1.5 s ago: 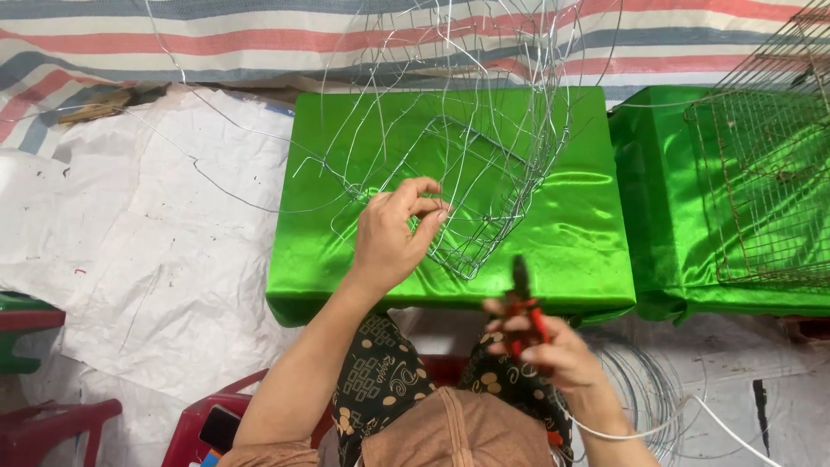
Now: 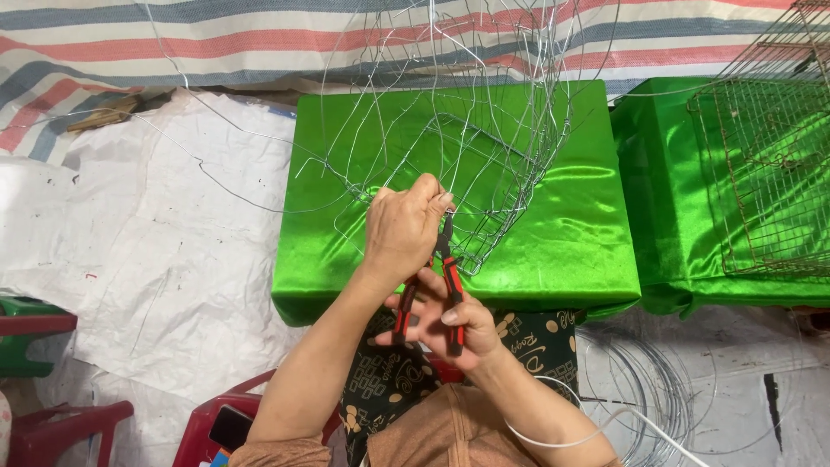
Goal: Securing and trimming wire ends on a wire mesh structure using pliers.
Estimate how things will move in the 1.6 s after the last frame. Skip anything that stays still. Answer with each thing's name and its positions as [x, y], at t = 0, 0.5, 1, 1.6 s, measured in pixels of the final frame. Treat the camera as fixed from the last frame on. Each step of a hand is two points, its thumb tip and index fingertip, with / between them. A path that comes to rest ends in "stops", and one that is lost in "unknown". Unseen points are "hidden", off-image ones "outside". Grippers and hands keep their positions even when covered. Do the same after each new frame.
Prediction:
right hand: [449, 328]/[420, 274] [448, 337]/[420, 281] [448, 332]/[422, 283] [440, 317]/[427, 301]

